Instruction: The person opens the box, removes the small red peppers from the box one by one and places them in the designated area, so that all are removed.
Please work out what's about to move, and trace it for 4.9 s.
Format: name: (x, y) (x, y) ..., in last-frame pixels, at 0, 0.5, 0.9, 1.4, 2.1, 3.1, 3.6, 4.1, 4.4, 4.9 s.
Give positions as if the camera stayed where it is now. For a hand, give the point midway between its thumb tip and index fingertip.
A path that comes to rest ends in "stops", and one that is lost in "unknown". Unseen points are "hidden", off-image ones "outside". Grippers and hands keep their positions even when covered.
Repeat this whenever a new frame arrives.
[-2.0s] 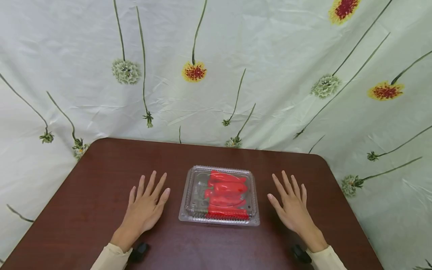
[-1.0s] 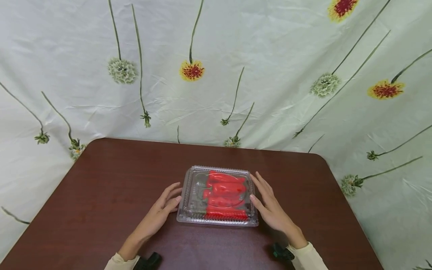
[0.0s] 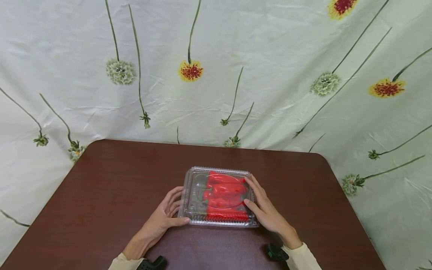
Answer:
left hand: (178, 201) (181, 204) (180, 210) (179, 213) (179, 217) (179, 219) (178, 218) (177, 216) (177, 213) (179, 206)

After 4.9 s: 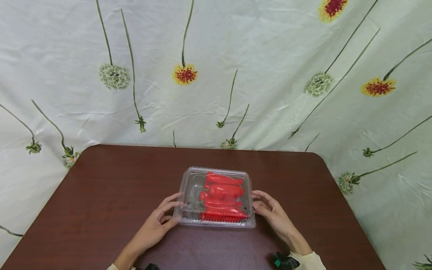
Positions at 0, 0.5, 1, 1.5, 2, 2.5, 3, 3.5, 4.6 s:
right hand: (244, 198) (242, 198) (242, 201) (240, 207) (239, 213) (241, 217) stops

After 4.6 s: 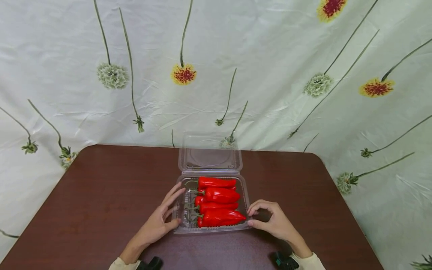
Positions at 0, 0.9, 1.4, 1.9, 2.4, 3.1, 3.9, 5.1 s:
small red pepper: (221, 215) (221, 215) (221, 215) (221, 215) (220, 216) (220, 216) (223, 213) (244, 195)
right hand: (241, 218) (223, 208) (212, 211) (206, 216) (203, 219) (204, 220) (208, 214) (230, 194)

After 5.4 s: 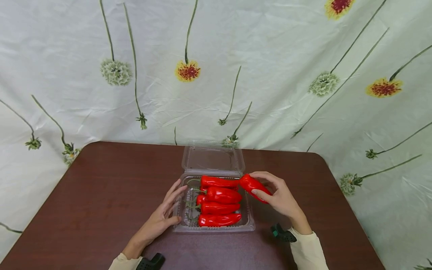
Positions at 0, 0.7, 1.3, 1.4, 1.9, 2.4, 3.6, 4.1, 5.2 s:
small red pepper: (255, 186) (268, 182) (268, 184) (267, 185) (265, 189) (264, 188) (270, 188) stops
right hand: (242, 184) (256, 174) (256, 175) (256, 177) (254, 180) (255, 180) (257, 177) (253, 176) (217, 191)

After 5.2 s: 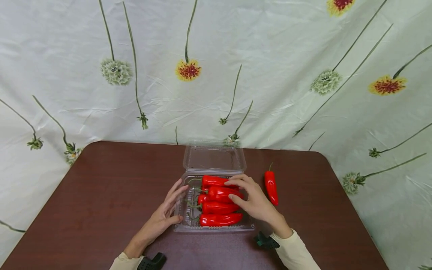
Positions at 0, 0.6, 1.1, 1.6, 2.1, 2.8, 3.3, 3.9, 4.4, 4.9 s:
small red pepper: (224, 194) (224, 194) (224, 194) (224, 193) (224, 191) (231, 189) (237, 185) (252, 180) (272, 178) (280, 178)
right hand: (219, 191) (212, 194) (212, 194) (213, 192) (213, 189) (218, 185) (225, 180) (239, 176) (261, 169) (269, 170)

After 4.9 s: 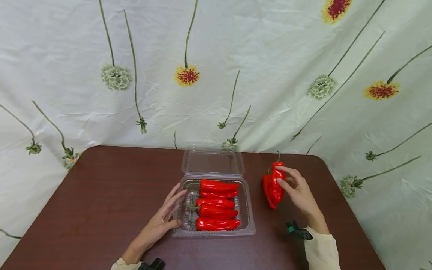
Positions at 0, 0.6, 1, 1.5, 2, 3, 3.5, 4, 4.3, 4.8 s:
small red pepper: (278, 181) (282, 187) (282, 189) stops
right hand: (268, 174) (271, 178) (271, 180) (270, 183) (269, 183) (271, 182) (271, 178) (263, 176) (250, 181) (230, 194)

